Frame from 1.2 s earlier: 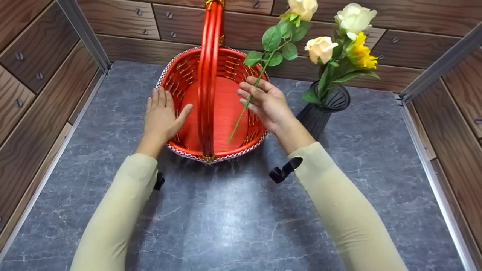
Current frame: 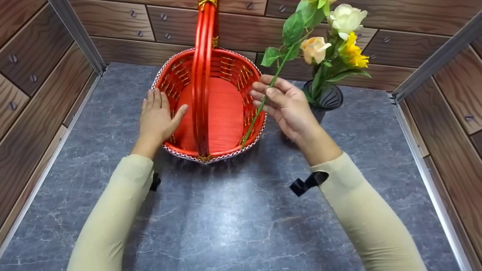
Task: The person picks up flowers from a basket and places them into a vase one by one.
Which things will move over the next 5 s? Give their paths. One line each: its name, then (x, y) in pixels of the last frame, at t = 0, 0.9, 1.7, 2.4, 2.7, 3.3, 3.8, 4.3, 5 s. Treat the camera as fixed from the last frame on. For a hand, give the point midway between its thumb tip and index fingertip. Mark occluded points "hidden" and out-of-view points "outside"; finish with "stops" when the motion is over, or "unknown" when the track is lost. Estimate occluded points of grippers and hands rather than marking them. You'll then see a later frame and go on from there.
peach rose with long leafy stem: (281, 66) (304, 67) (355, 60) (368, 46) (372, 42) (370, 41) (361, 44) (346, 53) (332, 61)
right hand: (269, 89) (293, 84) (342, 71) (358, 54) (363, 47) (362, 47) (350, 57) (335, 69) (325, 81)

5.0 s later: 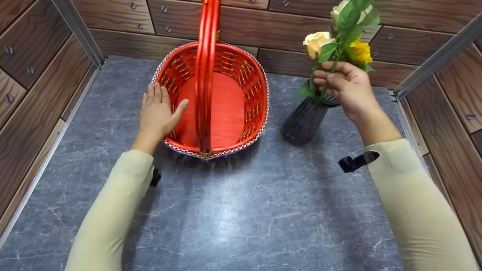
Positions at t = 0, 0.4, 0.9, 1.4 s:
peach rose with long leafy stem: (337, 57) (327, 62) (321, 69) (324, 71)
right hand: (328, 77) (326, 82) (331, 82) (340, 91)

